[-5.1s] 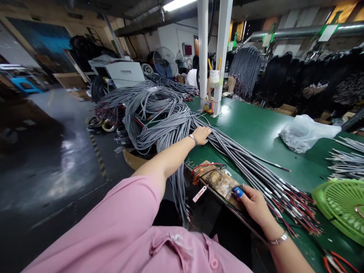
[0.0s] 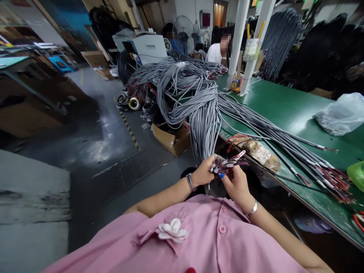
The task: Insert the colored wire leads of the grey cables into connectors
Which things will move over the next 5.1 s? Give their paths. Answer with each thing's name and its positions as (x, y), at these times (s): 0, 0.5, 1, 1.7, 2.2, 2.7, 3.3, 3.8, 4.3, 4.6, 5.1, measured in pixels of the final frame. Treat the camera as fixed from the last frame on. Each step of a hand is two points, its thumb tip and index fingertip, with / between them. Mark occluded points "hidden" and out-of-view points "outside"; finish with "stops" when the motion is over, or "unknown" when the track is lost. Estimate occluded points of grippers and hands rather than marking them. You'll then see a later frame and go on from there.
bunch of grey cables with colored leads: (217, 164) (211, 168) (188, 163) (212, 161) (213, 164) (214, 164) (213, 158) stops
right hand: (221, 171)/(224, 169) (220, 175)/(216, 174) (228, 176)/(223, 173) (227, 176)/(226, 173) (229, 170)/(229, 172) (227, 172)/(227, 173) (233, 171)/(234, 175) (231, 165)/(232, 168) (232, 167)/(232, 170) (230, 165)/(229, 166) (232, 166)/(231, 170)

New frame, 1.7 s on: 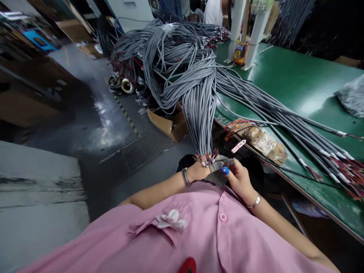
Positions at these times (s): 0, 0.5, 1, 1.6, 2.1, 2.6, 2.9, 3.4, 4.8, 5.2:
left hand: (225, 166)/(227, 167) (222, 168)/(222, 166) (224, 177)/(220, 177) (223, 161)/(223, 165) (226, 164)/(224, 170) (224, 162)/(224, 168) (225, 164)/(222, 171) (225, 163)/(223, 170) (225, 176)/(219, 176) (224, 172)/(219, 176)
right hand: (223, 170)/(222, 166) (225, 164)/(226, 166) (223, 168)/(223, 168) (230, 167)/(231, 170) (228, 160)/(229, 163) (228, 162)/(230, 164) (227, 160)/(226, 159) (228, 161)/(229, 163) (227, 164)/(228, 164) (229, 159)/(226, 156)

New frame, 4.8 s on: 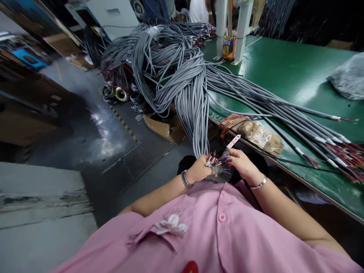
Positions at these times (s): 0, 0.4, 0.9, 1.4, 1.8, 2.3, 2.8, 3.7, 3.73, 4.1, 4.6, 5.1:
bunch of grey cables with colored leads: (206, 155) (204, 154) (203, 154) (207, 147) stops
left hand: (223, 173)/(217, 174) (221, 168)/(217, 173) (221, 166)/(216, 172) (224, 160)/(221, 166) (225, 158)/(223, 164) (227, 158)/(223, 165) (227, 158)/(224, 165) (226, 155)/(225, 163) (226, 155)/(225, 163) (228, 155)/(226, 164) (223, 156)/(222, 163) (225, 154)/(224, 162)
right hand: (223, 160)/(224, 161) (224, 155)/(222, 153) (222, 159)/(224, 153) (242, 141)/(231, 148) (245, 138)/(233, 145) (243, 136)/(234, 141) (245, 135)/(233, 140) (240, 137)/(233, 143) stops

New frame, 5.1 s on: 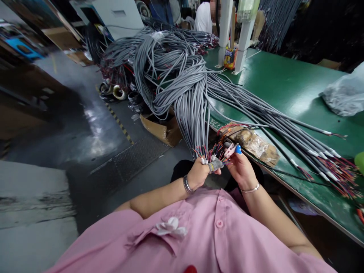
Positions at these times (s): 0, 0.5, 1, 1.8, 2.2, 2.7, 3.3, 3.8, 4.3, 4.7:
right hand: (236, 148)/(231, 150) (239, 147)/(231, 150) (239, 147)/(229, 150) (238, 147)/(232, 149) (240, 148)/(233, 150) (239, 148)/(231, 149) (238, 148)/(231, 148) (238, 149)/(232, 149) (239, 148)/(231, 149) (222, 164)/(221, 165)

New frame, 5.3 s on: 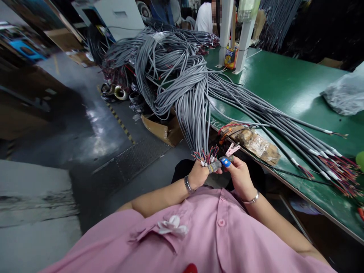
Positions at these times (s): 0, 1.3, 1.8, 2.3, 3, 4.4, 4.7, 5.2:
right hand: (223, 162)/(223, 163) (223, 161)/(223, 160) (224, 160)/(224, 162) (242, 147)/(232, 152) (244, 145)/(232, 151) (241, 146)/(232, 150) stops

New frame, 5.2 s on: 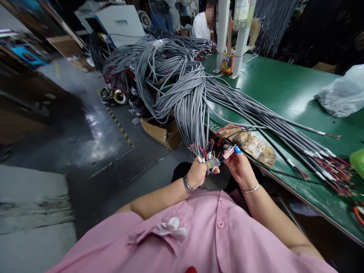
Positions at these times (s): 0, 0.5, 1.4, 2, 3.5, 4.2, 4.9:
right hand: (236, 147)/(230, 150) (236, 147)/(229, 150) (227, 162)/(224, 165) (222, 166)/(223, 169) (237, 148)/(227, 154) (240, 148)/(228, 153) (235, 148)/(228, 150)

